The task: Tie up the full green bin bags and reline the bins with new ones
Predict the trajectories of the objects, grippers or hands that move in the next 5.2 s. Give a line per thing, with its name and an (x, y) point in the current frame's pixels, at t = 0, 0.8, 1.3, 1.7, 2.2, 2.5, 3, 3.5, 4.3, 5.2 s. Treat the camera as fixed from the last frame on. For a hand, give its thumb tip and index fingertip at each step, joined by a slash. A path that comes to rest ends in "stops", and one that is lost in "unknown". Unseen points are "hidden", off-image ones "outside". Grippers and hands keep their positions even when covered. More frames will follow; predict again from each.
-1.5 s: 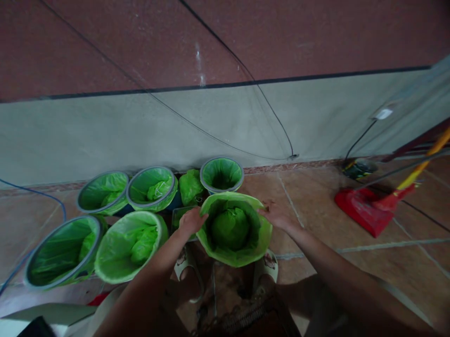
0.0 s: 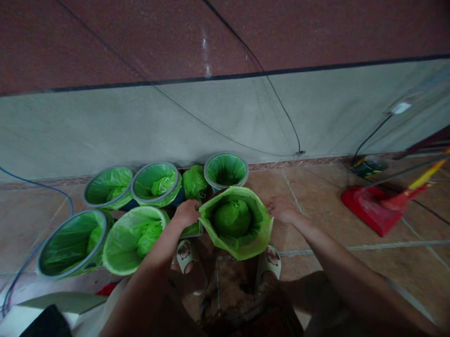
left hand: (198, 213)/(201, 209) (232, 188)/(237, 178) (238, 196)/(242, 202) (231, 196)/(234, 202) (250, 209)/(246, 220) (233, 196)/(234, 203) (228, 204)/(237, 204) (230, 196)/(236, 196) (231, 195)/(233, 198) (221, 196)/(222, 203)

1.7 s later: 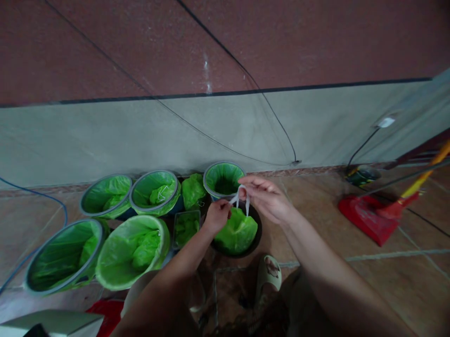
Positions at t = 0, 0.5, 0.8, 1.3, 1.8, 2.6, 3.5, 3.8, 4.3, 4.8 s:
left hand: (230, 206)/(233, 211) (249, 219)/(245, 230) (232, 205)/(233, 212) (228, 214)/(236, 213) (229, 206)/(235, 206) (230, 205)/(233, 207) (220, 205)/(221, 213) (224, 196)/(227, 205) (239, 211)/(235, 215) (231, 201)/(232, 204)
right hand: (248, 188)/(241, 183) (242, 184)/(238, 176) (238, 207)/(238, 213) (233, 207)/(230, 208) (234, 208)/(229, 208) (236, 199)/(232, 200) (249, 199)/(250, 206) (240, 197)/(246, 208) (228, 206)/(233, 208) (235, 208)/(237, 213)

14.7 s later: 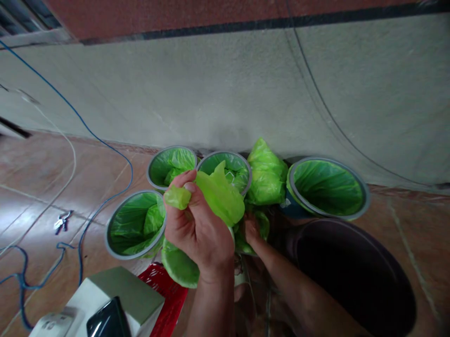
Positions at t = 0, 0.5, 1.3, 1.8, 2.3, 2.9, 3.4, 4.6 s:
empty green bin bag: (217, 194) (230, 193) hidden hidden hidden hidden hidden hidden
left hand: (190, 185)/(197, 173) (217, 186)/(226, 178) unknown

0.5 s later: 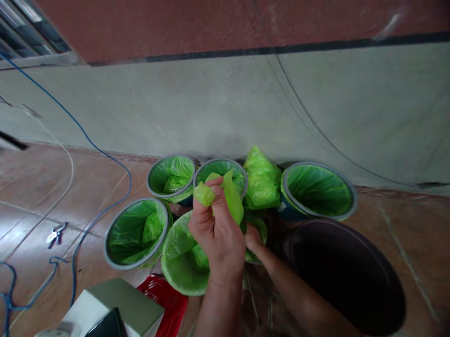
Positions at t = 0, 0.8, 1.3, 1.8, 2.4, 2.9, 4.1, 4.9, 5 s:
empty green bin bag: (226, 195) outside hidden hidden hidden hidden hidden hidden hidden

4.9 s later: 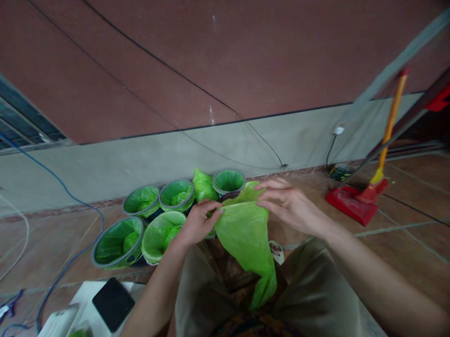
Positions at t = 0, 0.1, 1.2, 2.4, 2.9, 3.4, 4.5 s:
empty green bin bag: (246, 234) (249, 230) (240, 190) (202, 258) (189, 275) (185, 271) (189, 237)
left hand: (224, 211)/(226, 214) (219, 208)/(221, 210) (162, 189)/(161, 182) (171, 253)/(172, 253) (160, 268)/(159, 268) (153, 271)/(152, 272) (128, 255)/(118, 239)
right hand: (260, 204)/(258, 207) (275, 199)/(271, 202) unknown

